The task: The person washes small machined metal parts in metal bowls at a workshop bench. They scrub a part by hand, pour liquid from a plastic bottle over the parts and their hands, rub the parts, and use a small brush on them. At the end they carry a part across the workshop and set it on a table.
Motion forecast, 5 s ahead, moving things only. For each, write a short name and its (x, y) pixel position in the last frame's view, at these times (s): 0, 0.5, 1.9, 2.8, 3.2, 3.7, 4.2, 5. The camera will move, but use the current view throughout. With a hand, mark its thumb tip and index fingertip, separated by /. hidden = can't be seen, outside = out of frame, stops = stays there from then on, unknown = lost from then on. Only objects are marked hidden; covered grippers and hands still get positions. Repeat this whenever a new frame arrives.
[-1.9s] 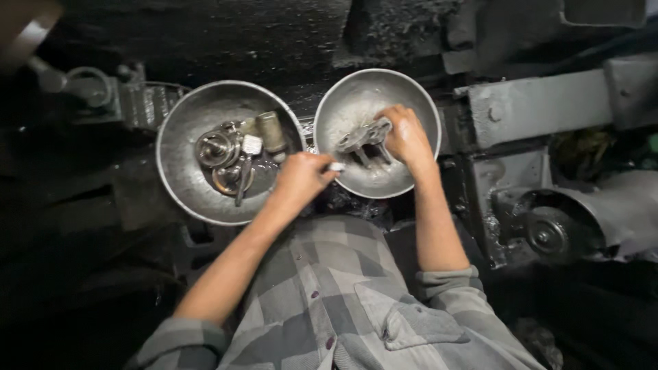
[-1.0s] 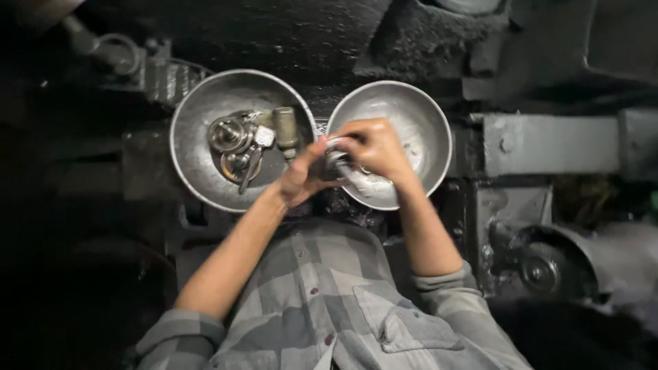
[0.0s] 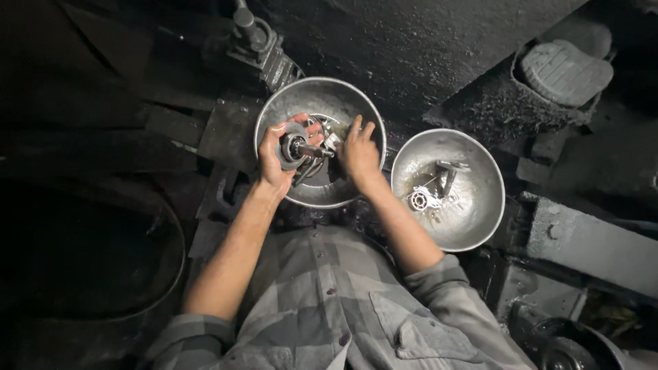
metal shaft with round hub: (299, 148) (307, 150) (331, 154) (339, 157) (331, 156) (319, 148) (307, 133) (327, 149)
plastic squeeze bottle: (376, 123) (392, 105) (375, 132) (382, 132) (386, 122) (338, 117) (338, 117) (393, 130)
left hand: (281, 125)/(306, 117) (296, 141)/(318, 120) (320, 135)/(339, 133) (330, 139)/(347, 133) (316, 128)/(341, 133) (309, 119)/(328, 120) (294, 104)/(311, 102) (316, 122)/(331, 122)
right hand: (339, 145)/(360, 116) (427, 87)/(396, 80) (408, 117)/(380, 112) (414, 114)/(386, 111) (411, 109)/(392, 104) (330, 161)/(331, 133) (328, 139)/(347, 135) (387, 143)/(398, 109)

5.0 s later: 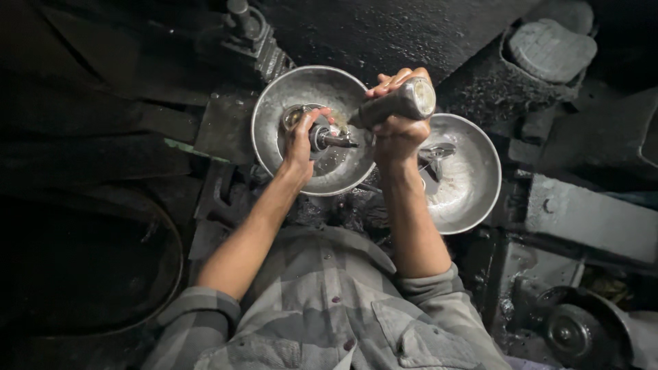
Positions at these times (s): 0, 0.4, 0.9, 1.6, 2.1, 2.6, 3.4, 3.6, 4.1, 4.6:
metal shaft with round hub: (325, 138) (332, 135) (341, 137) (325, 74) (314, 99) (433, 128) (425, 144) (363, 151) (222, 240) (273, 267)
plastic squeeze bottle: (396, 105) (414, 102) (408, 92) (390, 105) (359, 133) (347, 136) stops
round metal disc plate: (437, 152) (437, 152) (437, 152) (437, 152) (437, 152) (433, 155) (450, 145) (384, 153) (235, 239) (288, 271)
small ball bearing: (418, 184) (418, 184) (418, 184) (418, 184) (418, 184) (418, 184) (418, 184) (418, 185) (419, 180) (446, 201)
left hand: (314, 110)/(328, 110) (323, 107)/(338, 108) (338, 104)/(350, 109) (332, 66)/(331, 61) (331, 97)/(332, 90) (441, 129)/(447, 114) (417, 121)/(425, 111) (349, 127)/(364, 119) (195, 227)/(208, 210) (254, 251)/(269, 234)
right hand: (388, 122)/(398, 88) (400, 125)/(412, 92) (381, 118)/(394, 87) (368, 112)/(396, 93) (381, 144)/(393, 125) (426, 171)/(432, 164) (453, 171)/(458, 146) (420, 185)/(426, 175) (424, 181)/(431, 181) (450, 211)/(445, 207)

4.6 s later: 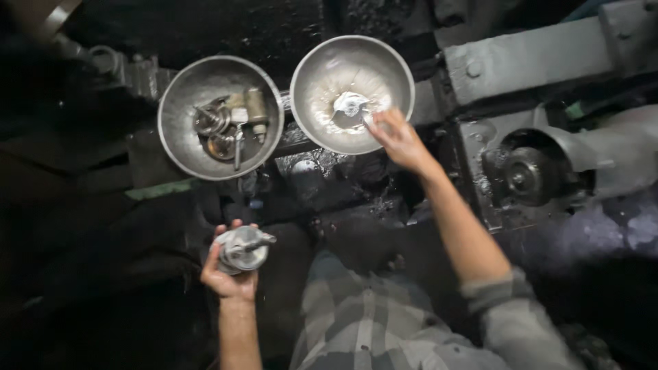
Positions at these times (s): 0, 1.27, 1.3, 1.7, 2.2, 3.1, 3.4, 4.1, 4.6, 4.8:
metal shaft with round hub: (240, 252) outside outside outside outside outside outside outside outside outside
round metal disc plate: (246, 248) outside outside outside outside outside outside outside outside outside
small ball bearing: (368, 119) outside outside outside outside outside hidden hidden hidden hidden
left hand: (214, 245)/(223, 226) outside outside outside outside outside outside outside outside outside
right hand: (372, 126)/(369, 125) outside outside outside outside outside outside outside outside outside

